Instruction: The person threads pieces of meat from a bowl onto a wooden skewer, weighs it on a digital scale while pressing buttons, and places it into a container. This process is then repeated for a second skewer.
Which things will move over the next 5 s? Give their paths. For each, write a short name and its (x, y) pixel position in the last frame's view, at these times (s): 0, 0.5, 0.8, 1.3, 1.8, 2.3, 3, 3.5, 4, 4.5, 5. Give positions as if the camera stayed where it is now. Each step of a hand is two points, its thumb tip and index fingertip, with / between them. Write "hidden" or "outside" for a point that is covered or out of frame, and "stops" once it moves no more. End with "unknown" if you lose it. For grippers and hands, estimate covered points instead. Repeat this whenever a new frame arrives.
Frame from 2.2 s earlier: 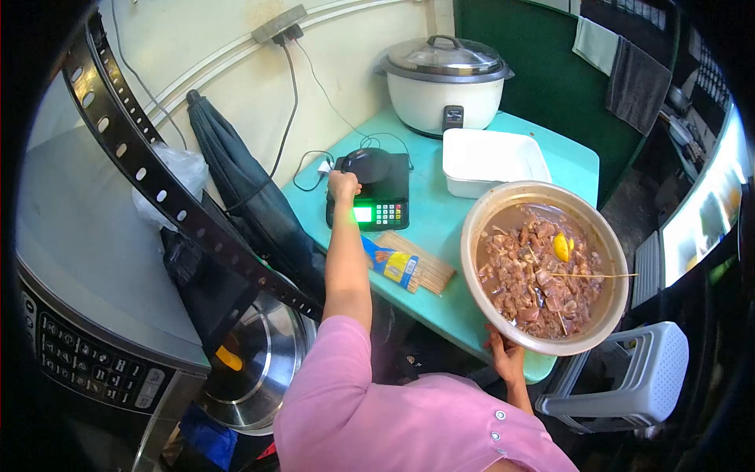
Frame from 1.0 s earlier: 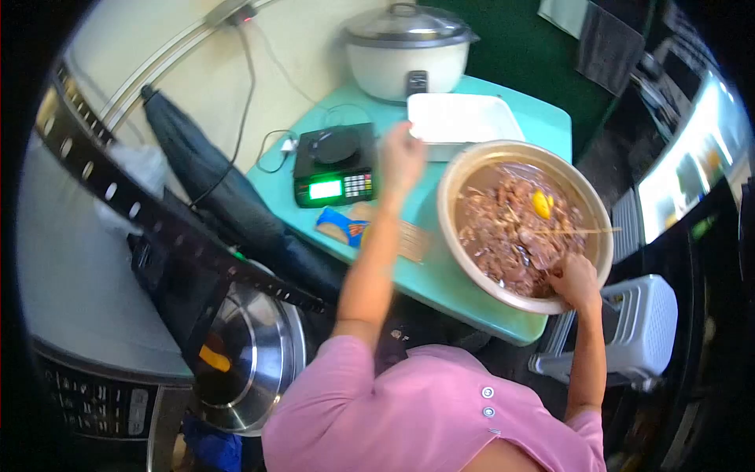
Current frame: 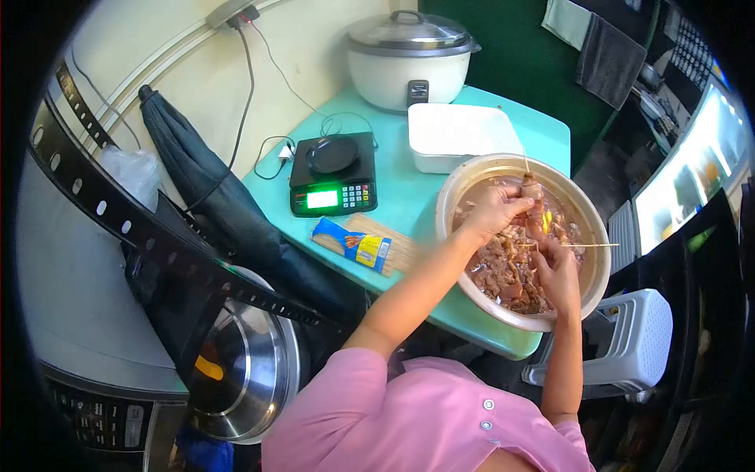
left hand: (533, 195)/(540, 193) (523, 177)/(534, 179) (547, 203)/(552, 201) (549, 212)/(554, 212) (542, 196)/(546, 203) (545, 201)/(548, 207) (538, 198)/(540, 188) (532, 182)/(532, 185) (526, 179)/(531, 182) (527, 185)/(534, 190) (537, 197)/(538, 195)

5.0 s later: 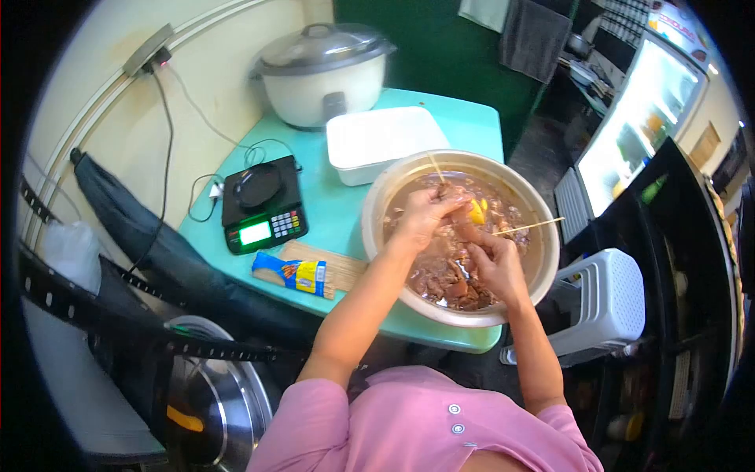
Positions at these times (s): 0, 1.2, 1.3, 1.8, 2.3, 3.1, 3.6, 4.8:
small round black plate: (257, 185) (257, 185) (256, 182) (252, 181) (248, 165) (253, 185) stops
wooden skewer threaded with meat: (458, 212) (487, 190) (484, 188) (483, 190) stops
left hand: (461, 191)/(464, 189) (280, 175)/(276, 166) (254, 194)/(254, 182) (244, 194)/(244, 188) (246, 188)/(244, 183) (244, 204)/(248, 194) (223, 193)/(225, 179) (303, 236)/(292, 219)
right hand: (473, 246)/(467, 237) (491, 226)/(483, 231) (490, 226)/(483, 227) (490, 226)/(483, 231) (489, 227)/(483, 232) stops

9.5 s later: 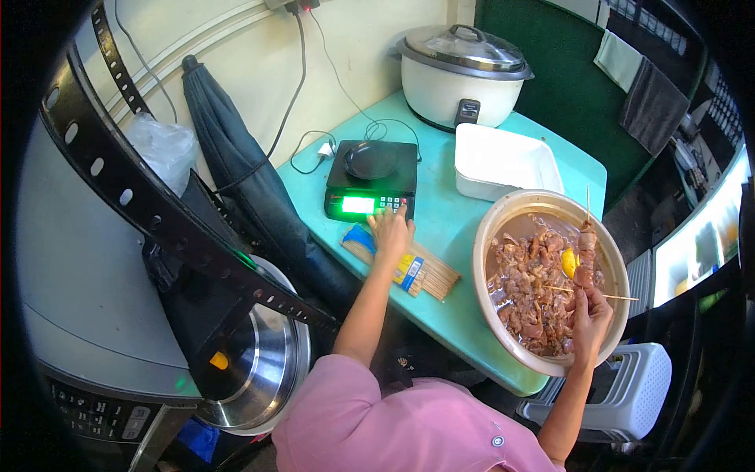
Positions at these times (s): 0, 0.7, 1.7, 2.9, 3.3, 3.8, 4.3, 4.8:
left hand: (410, 219)/(403, 203) (412, 219)/(404, 202) (410, 222)/(403, 203) (408, 224)/(402, 203) (450, 211)/(448, 202) (531, 236)/(531, 232) (541, 245)/(534, 237) (551, 221)/(553, 222)

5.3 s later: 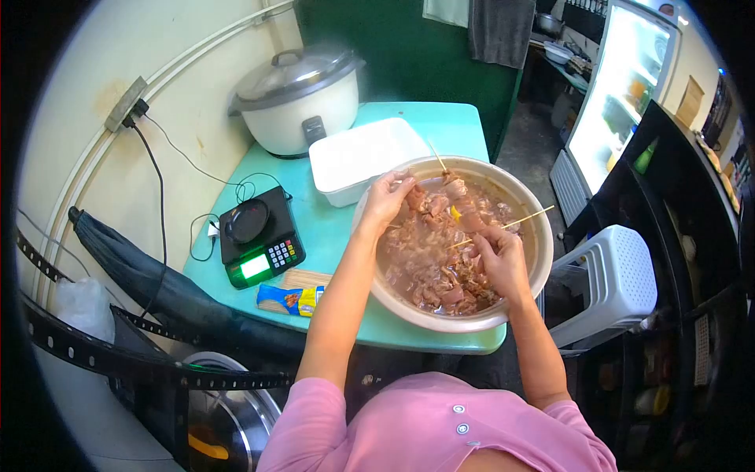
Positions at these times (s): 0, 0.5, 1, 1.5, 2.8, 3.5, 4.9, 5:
left hand: (413, 178)/(413, 177) (415, 185)/(418, 181) (437, 201)/(433, 195) (421, 184)/(424, 183) (415, 187)/(412, 183) (429, 190)/(430, 192) (444, 210)/(444, 203) (442, 201)/(441, 194)

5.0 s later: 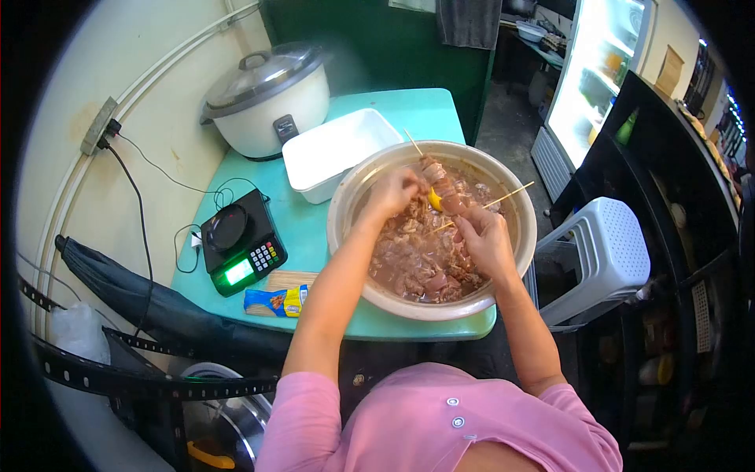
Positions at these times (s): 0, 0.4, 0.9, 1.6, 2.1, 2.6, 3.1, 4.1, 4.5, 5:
wooden skewer threaded with meat: (440, 183) (439, 187) (434, 192) (452, 210) (436, 196) (434, 199) (433, 198) (425, 209) stops
piece of raw marinated meat: (415, 189) (398, 185) (394, 185) (393, 183) (397, 180) (391, 178) (391, 178) (379, 180) (382, 179) (386, 171)
left hand: (417, 187)/(416, 180) (396, 163)/(402, 164) (392, 165)/(397, 164) (399, 178)/(398, 166) (397, 163)/(399, 158) (391, 165)/(391, 156) (394, 171)/(393, 161) (377, 160)/(380, 158) (384, 161)/(386, 161) (383, 155)/(392, 157)
right hand: (460, 218)/(457, 221) (458, 220)/(455, 220) (456, 224)/(449, 215) (461, 227)/(456, 215) (455, 224)/(449, 214) (455, 225)/(450, 220) (454, 226)/(449, 222) stops

